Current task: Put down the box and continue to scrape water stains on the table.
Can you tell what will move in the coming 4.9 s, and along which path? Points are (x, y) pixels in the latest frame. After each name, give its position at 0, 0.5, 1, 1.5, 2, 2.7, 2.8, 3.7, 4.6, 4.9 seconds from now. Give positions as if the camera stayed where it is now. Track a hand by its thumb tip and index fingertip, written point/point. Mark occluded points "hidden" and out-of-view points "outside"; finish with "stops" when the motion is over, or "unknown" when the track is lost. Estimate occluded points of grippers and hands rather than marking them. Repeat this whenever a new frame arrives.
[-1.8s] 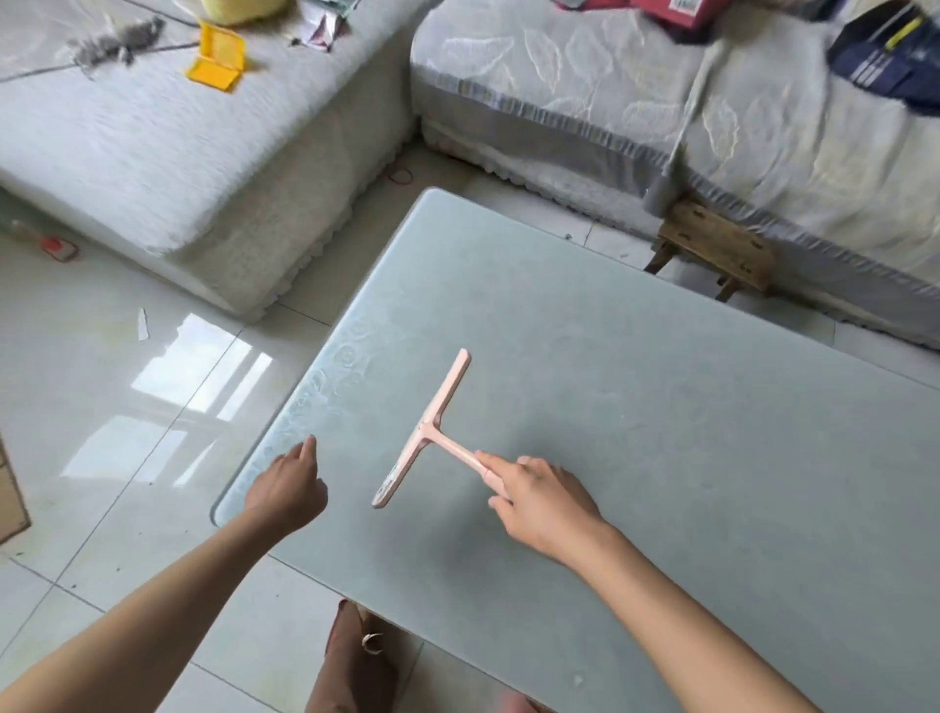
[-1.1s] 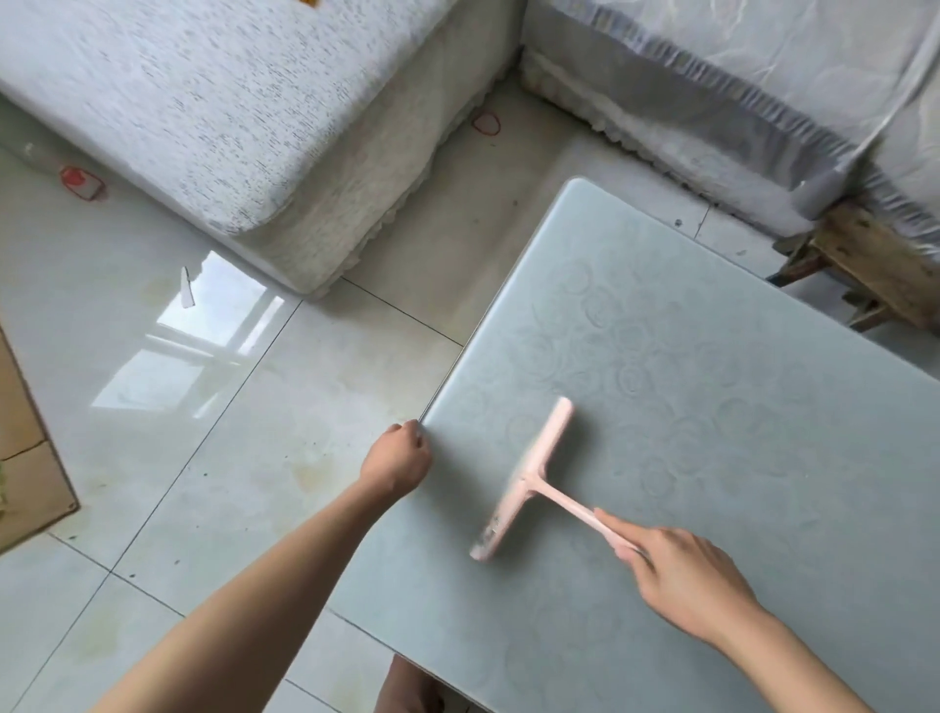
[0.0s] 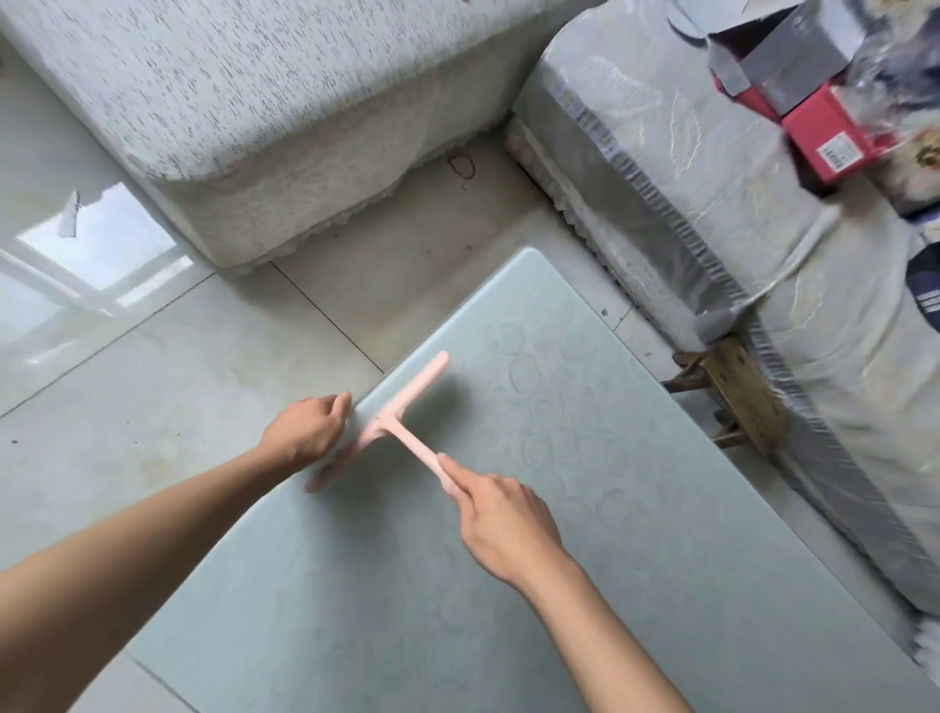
pink squeegee: (391, 423) (458, 479) (439, 420) (453, 366) (520, 406) (548, 371) (520, 324) (553, 332) (595, 377) (618, 431)
left hand: (345, 390)/(345, 410) (362, 377)/(354, 409) (377, 378)/(372, 352) (433, 352)/(418, 321) (448, 333)/(432, 307) (432, 316)/(423, 335) (444, 321)/(432, 308) (467, 345)/(496, 321) (452, 345)/(499, 321) (460, 334)/(501, 299)
right hand: (453, 482)/(434, 449) (525, 537)/(503, 502) (505, 486)/(486, 458) (521, 413)/(507, 390) (590, 455)/(582, 435) (621, 410)/(636, 427) (587, 360)/(609, 379) (601, 374)/(612, 395) (612, 457)/(619, 421) (632, 508)/(641, 469)

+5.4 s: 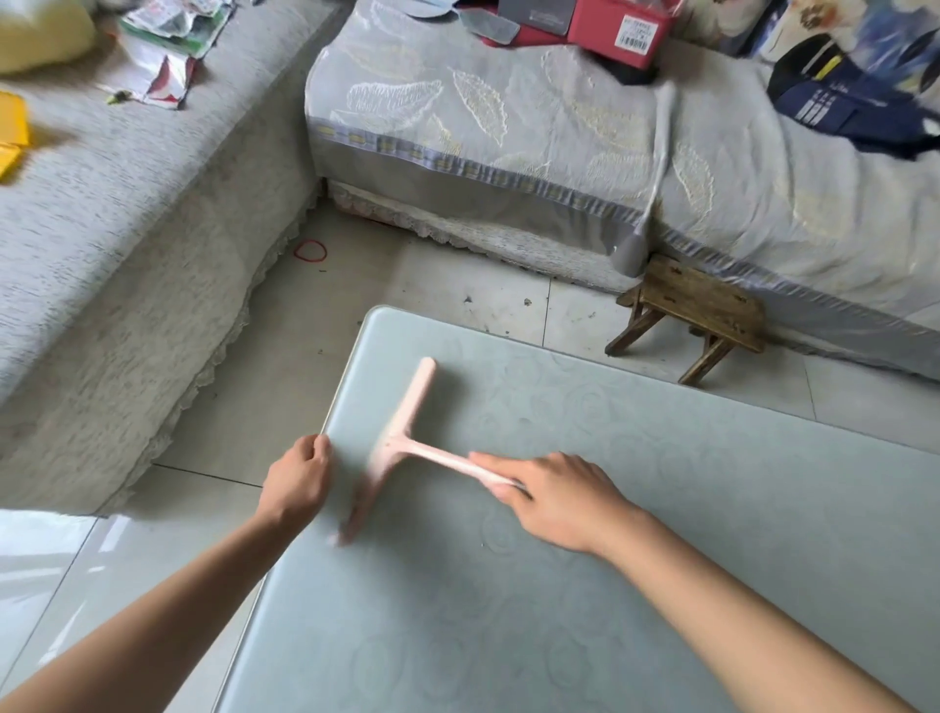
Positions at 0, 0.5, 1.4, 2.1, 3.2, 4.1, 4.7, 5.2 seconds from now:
pink squeegee: (402, 444) (424, 402) (582, 470) (687, 553) (704, 553) outside (503, 622) (532, 620)
left hand: (317, 437)/(326, 462) (344, 436)/(321, 419) (386, 461)/(361, 413) (528, 521)/(521, 463) (525, 526)/(520, 489) (512, 662)/(511, 613) (474, 626)/(460, 593) (501, 612)/(483, 599)
right hand: (493, 476)/(463, 447) (513, 440)/(490, 407) (680, 554)/(659, 518) (786, 669)/(757, 622) (779, 659)/(742, 608) outside (612, 711)/(577, 683) outside/(620, 666)

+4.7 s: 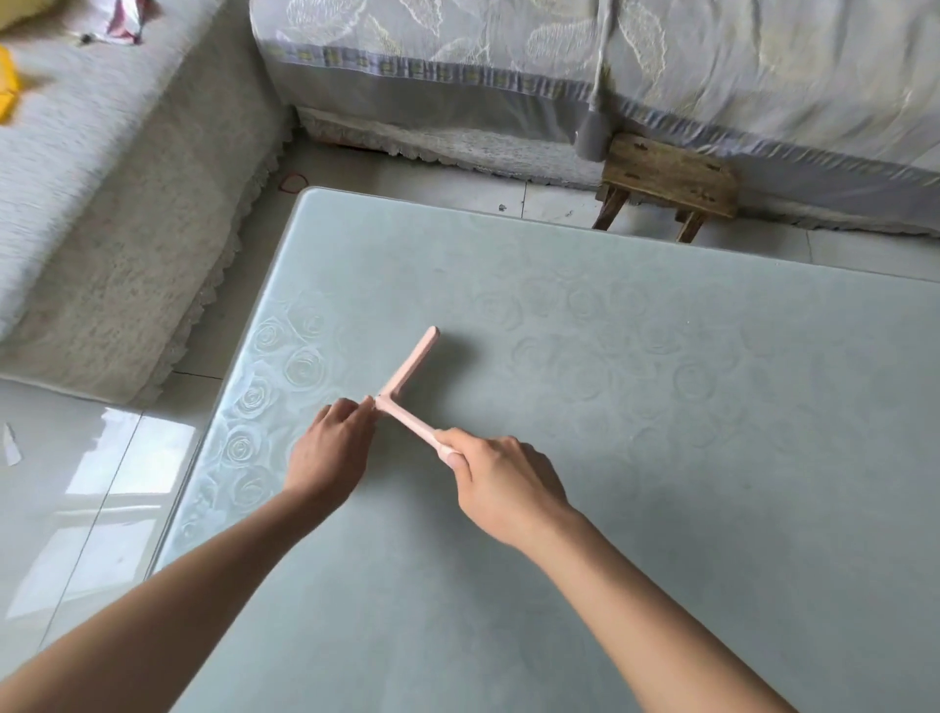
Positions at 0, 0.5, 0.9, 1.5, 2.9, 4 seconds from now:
pink squeegee: (386, 404) (416, 407) (514, 432) (630, 489) (416, 399) (637, 511)
left hand: (375, 420)/(371, 403) (404, 415)/(395, 412) (499, 437)/(495, 437) (601, 493)/(593, 477) (407, 405)/(404, 413) (620, 510)/(606, 514)
right hand: (453, 446)/(435, 436) (503, 456)/(478, 429) (614, 506)/(584, 470) (746, 603)/(716, 553) (473, 485)/(465, 437) (701, 664)/(697, 598)

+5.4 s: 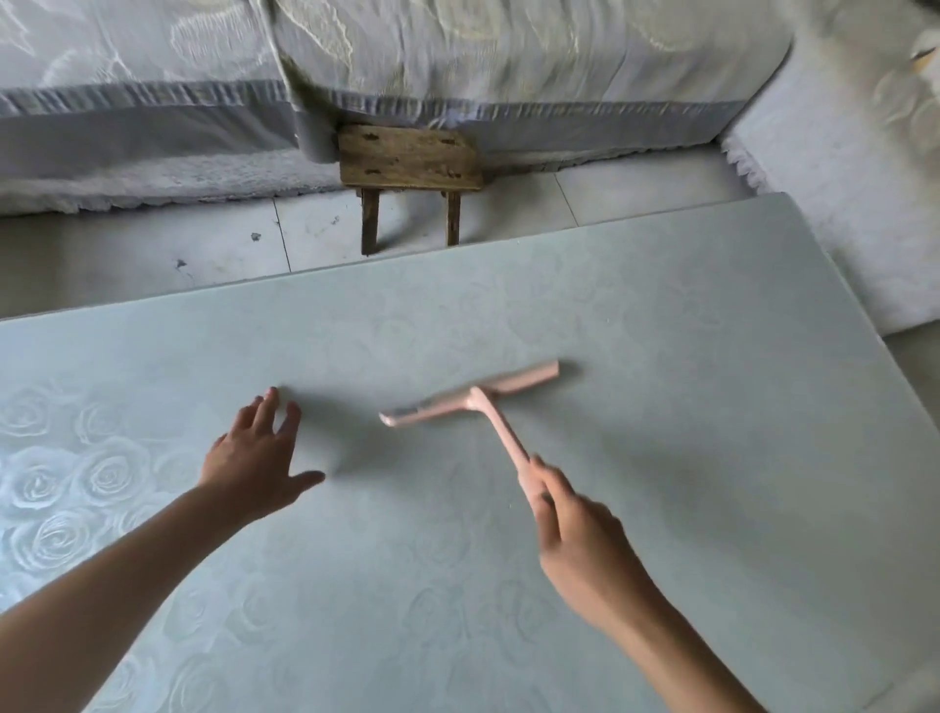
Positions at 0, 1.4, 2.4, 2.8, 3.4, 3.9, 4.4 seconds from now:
pink squeegee: (480, 398) (413, 405) outside (68, 540) outside (341, 595) (398, 454)
left hand: (328, 465)/(295, 392) (315, 441)/(293, 382) outside outside outside (151, 621)/(152, 545) (258, 609)/(265, 534)
right hand: (537, 488)/(522, 451) (484, 472)/(460, 426) (31, 516)/(30, 511) (193, 550)/(148, 518) (69, 589)/(71, 579) (468, 635)/(433, 591) (497, 503)/(486, 480)

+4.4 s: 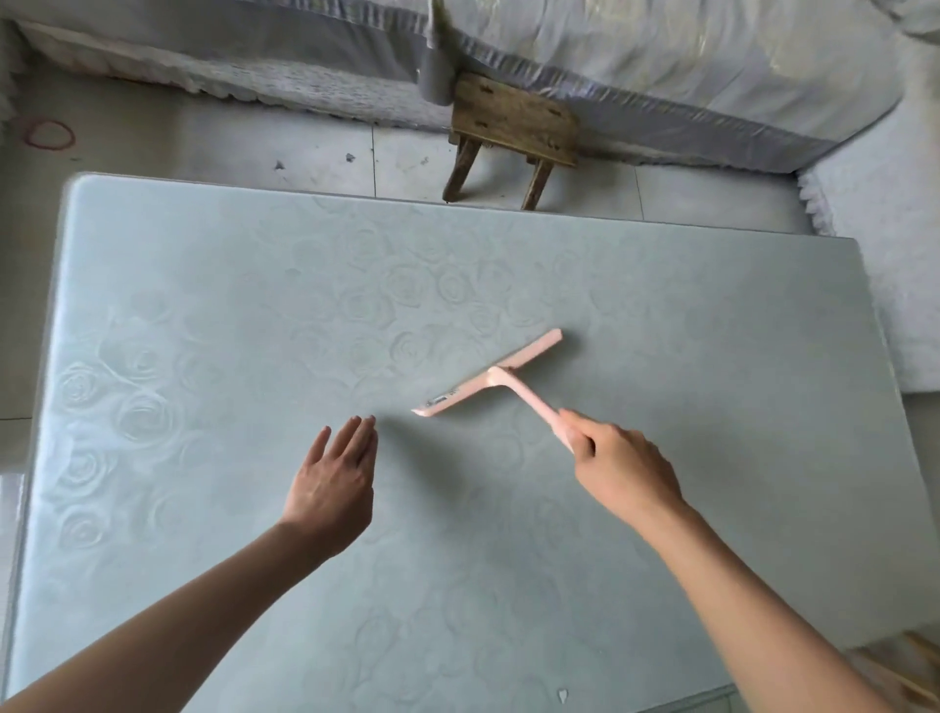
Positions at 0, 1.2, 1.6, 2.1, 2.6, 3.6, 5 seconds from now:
pink squeegee: (501, 376) (610, 476) (699, 502) (773, 564) (700, 535) (662, 461) (489, 539)
left hand: (364, 467)/(374, 414) (420, 456)/(426, 423) (490, 471)/(491, 445) (564, 542)/(553, 494) (557, 557)/(545, 508) (488, 570)/(488, 517) (373, 635)/(366, 566)
right hand: (578, 431)/(566, 414) (664, 583)/(660, 532) (764, 607)/(750, 593) (879, 630)/(871, 616) (779, 571)/(762, 558) (729, 506)/(706, 459) (566, 570)/(536, 544)

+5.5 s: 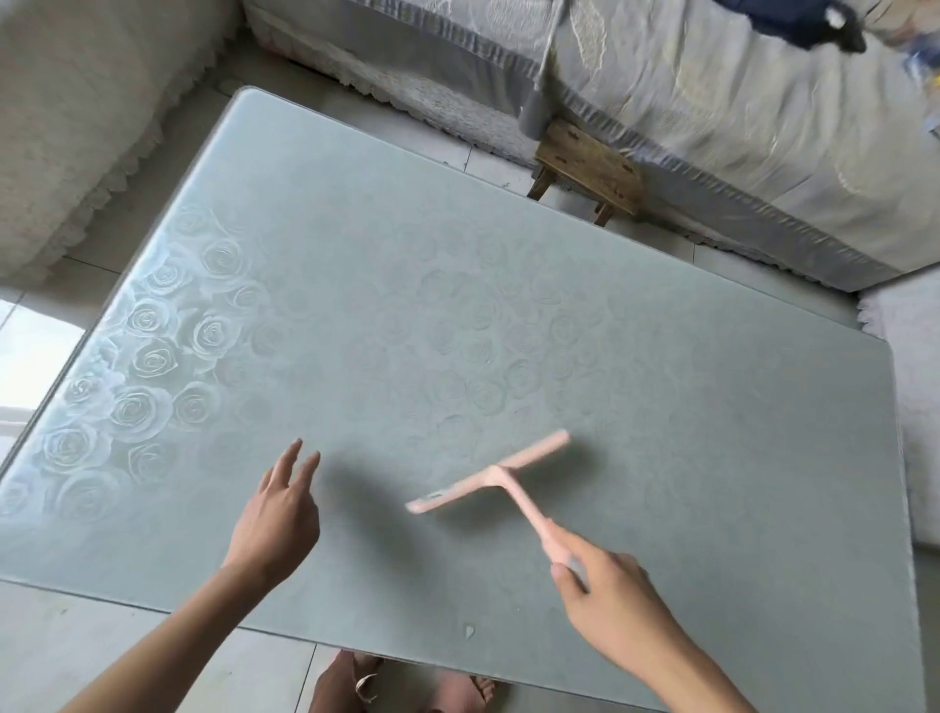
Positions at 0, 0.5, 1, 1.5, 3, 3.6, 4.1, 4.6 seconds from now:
pink squeegee: (499, 475) (393, 557) (360, 635) (423, 656) (827, 674) (929, 688) (913, 660) (861, 656)
left hand: (301, 500)/(312, 455) (265, 587)/(255, 537) (269, 617)/(273, 567) (305, 612)/(259, 573) (663, 657)/(645, 595) (730, 657)/(697, 600) (736, 646)/(704, 640) (729, 646)/(702, 628)
right hand: (553, 560)/(534, 513) (493, 607)/(457, 573) (452, 641)/(412, 618) (517, 677)/(488, 640) outside/(893, 693) outside outside (939, 694)/(930, 679)

